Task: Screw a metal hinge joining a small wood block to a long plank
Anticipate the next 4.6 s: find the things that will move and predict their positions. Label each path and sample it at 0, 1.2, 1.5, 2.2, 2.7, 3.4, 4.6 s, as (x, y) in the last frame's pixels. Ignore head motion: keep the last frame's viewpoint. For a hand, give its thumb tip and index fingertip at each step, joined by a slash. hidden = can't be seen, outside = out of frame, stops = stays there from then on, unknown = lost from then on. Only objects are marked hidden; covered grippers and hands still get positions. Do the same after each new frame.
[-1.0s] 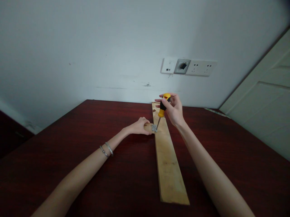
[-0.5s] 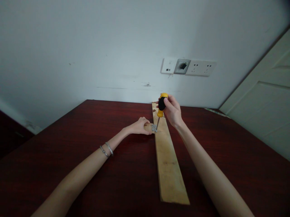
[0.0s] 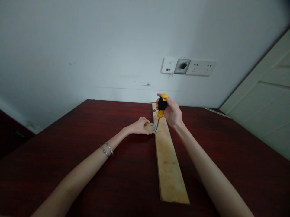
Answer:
right hand: (167, 98)/(160, 97) (167, 98)/(159, 97) (162, 105)/(164, 101) (166, 98)/(157, 100) (161, 106)/(165, 101) (159, 105)/(163, 98) (159, 106)/(162, 102)

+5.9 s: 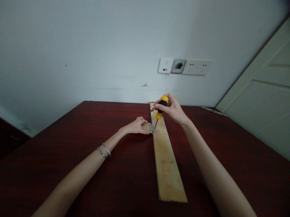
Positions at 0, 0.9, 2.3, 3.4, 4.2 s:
right hand: (156, 105)/(162, 101) (157, 104)/(156, 99) (155, 106)/(156, 98) stops

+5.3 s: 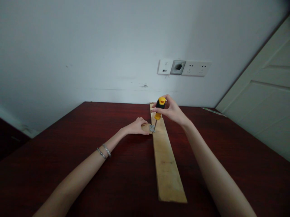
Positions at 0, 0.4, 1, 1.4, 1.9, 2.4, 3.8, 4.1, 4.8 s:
yellow and black screwdriver: (158, 116) (158, 116) (158, 116) (156, 115) (157, 114) (168, 113) (176, 132) stops
right hand: (154, 109)/(160, 102) (158, 106)/(156, 102) (154, 106)/(155, 102) (155, 108)/(155, 102) (152, 106)/(157, 103) (166, 98)/(167, 102) (169, 122)/(174, 120) (168, 122)/(173, 120) (168, 122)/(174, 123)

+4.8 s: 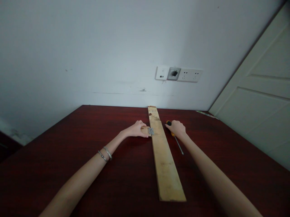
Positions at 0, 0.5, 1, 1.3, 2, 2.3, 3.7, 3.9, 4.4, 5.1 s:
left hand: (148, 138)/(147, 128) (148, 138)/(148, 129) (148, 138)/(148, 129) (148, 139)/(148, 129) (148, 139)/(147, 129) (148, 139)/(148, 128) (149, 133)/(147, 128) (149, 134)/(147, 128) (150, 134)/(147, 129) (149, 129)/(148, 128)
right hand: (166, 125)/(172, 126) (164, 152)/(175, 142) (158, 164)/(167, 150) (161, 164)/(169, 149) (163, 167)/(170, 152) (163, 167)/(170, 153) (162, 168)/(170, 155) stops

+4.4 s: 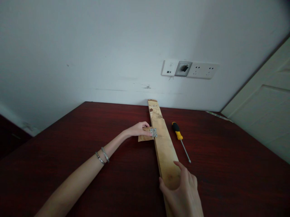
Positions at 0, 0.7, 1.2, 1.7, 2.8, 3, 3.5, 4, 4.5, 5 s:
yellow and black screwdriver: (179, 137) (179, 137) (179, 137) (179, 137) (184, 118) (184, 114) (154, 99) (158, 106) (160, 109) (160, 111)
left hand: (152, 136)/(150, 130) (152, 131)/(151, 129) (148, 125)/(148, 125) (172, 121)/(173, 120) unknown
right hand: (165, 175)/(174, 162) (165, 175)/(174, 163) (165, 176)/(174, 164) (165, 176)/(174, 164) (165, 177)/(173, 165) (165, 177)/(174, 165) (164, 176)/(173, 165) (164, 177)/(173, 167) stops

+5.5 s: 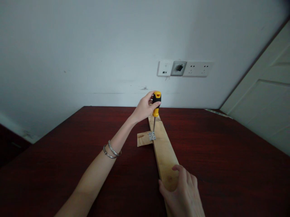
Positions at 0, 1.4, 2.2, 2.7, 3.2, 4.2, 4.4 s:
left hand: (160, 103)/(161, 93) (160, 104)/(160, 94) (161, 104)/(161, 96) (160, 104)/(161, 95) (166, 110)/(162, 102) (167, 108)/(169, 103) (166, 108)/(167, 106)

